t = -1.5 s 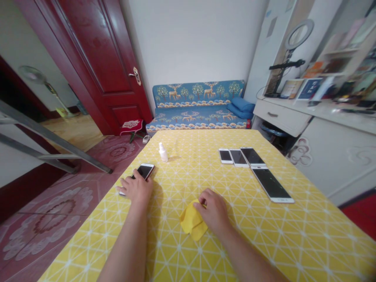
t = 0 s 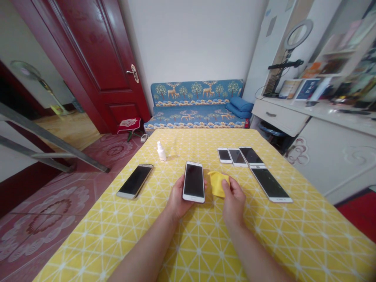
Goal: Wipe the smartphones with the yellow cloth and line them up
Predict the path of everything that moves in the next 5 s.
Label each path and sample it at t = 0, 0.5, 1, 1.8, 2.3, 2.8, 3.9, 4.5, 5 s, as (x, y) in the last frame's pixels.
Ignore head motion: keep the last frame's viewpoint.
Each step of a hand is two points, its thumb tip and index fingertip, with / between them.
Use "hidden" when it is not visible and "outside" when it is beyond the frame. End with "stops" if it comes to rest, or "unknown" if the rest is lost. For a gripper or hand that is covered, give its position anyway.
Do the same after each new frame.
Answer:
yellow cloth: (218, 183) (199, 179) (199, 175) (192, 196) (187, 199) (206, 177) (183, 190) (210, 172) (187, 188)
white smartphone with brown case: (194, 182) (192, 183) (201, 195) (189, 179) (196, 181) hidden (190, 175) (200, 194) (177, 182)
left hand: (187, 174)/(201, 174) (188, 176)/(198, 177) (187, 174)/(208, 181) (172, 172)/(196, 173) (177, 173)/(202, 185) unknown
right hand: (222, 181)/(221, 177) (200, 193)/(192, 184) (202, 193)/(194, 184) (202, 206)/(193, 205) (194, 205)/(184, 200) (214, 183)/(207, 173) (193, 203)/(182, 195) (218, 184)/(208, 173) (196, 201)/(185, 189)

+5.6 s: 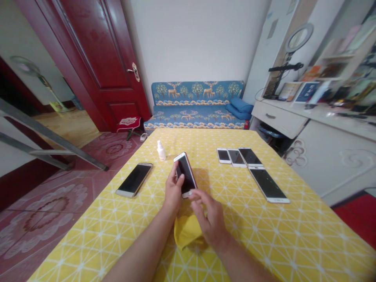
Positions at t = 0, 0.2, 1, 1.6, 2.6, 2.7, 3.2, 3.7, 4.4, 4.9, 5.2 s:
yellow cloth: (188, 230) (188, 230) (188, 230) (188, 230) (188, 230) (188, 230) (194, 244) (216, 178) (193, 190) (220, 176) (192, 195)
white smartphone with brown case: (185, 175) (199, 185) (240, 178) (245, 178) (247, 181) stops
gold smartphone: (134, 179) (134, 179) (134, 179) (134, 179) (141, 173) (141, 173) (160, 169) (186, 180) (198, 181) (207, 199) (204, 183)
left hand: (185, 174)/(179, 162) (195, 183)/(189, 167) (196, 185)/(199, 180) (195, 185)/(198, 181) (147, 175)/(133, 169) (148, 175)/(132, 169) (164, 164)/(158, 163) (177, 170)/(187, 167) (190, 177)/(201, 179) (203, 185)/(215, 191) (194, 182)/(204, 181)
right hand: (195, 203)/(192, 192) (198, 195)/(202, 179) (231, 190)/(233, 178) (239, 184)/(236, 175) (192, 237)/(188, 209) (192, 239)/(188, 210) (190, 234)/(191, 225) (218, 178)/(219, 181) (197, 192)/(193, 194) (224, 178)/(218, 169) (196, 198)/(187, 193)

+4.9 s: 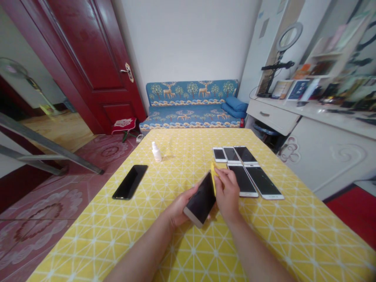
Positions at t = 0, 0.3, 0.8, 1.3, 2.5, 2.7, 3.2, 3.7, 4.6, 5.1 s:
yellow cloth: (214, 175) (186, 196) (196, 188) (197, 194) (209, 178) (194, 187) (208, 181) (195, 226) stops
gold smartphone: (202, 200) (199, 183) (186, 181) (194, 184) (198, 188) (189, 182) (201, 197) (185, 175) (220, 178) (224, 177)
left hand: (199, 185)/(211, 191) (190, 182)/(200, 181) (179, 178)/(188, 176) (190, 177)/(199, 180) (191, 192)/(204, 182) (185, 184)/(198, 174) (200, 184)/(211, 190) (191, 180)/(183, 168) (197, 189)/(198, 180) (169, 176)/(171, 169)
right hand: (219, 177)/(213, 168) (191, 198)/(182, 194) (202, 190)/(196, 190) (201, 193)/(197, 190) (216, 182)/(208, 175) (201, 191)/(193, 186) (213, 183)/(206, 176) (198, 196)/(196, 198) (216, 193)/(216, 176) (218, 184)/(219, 174)

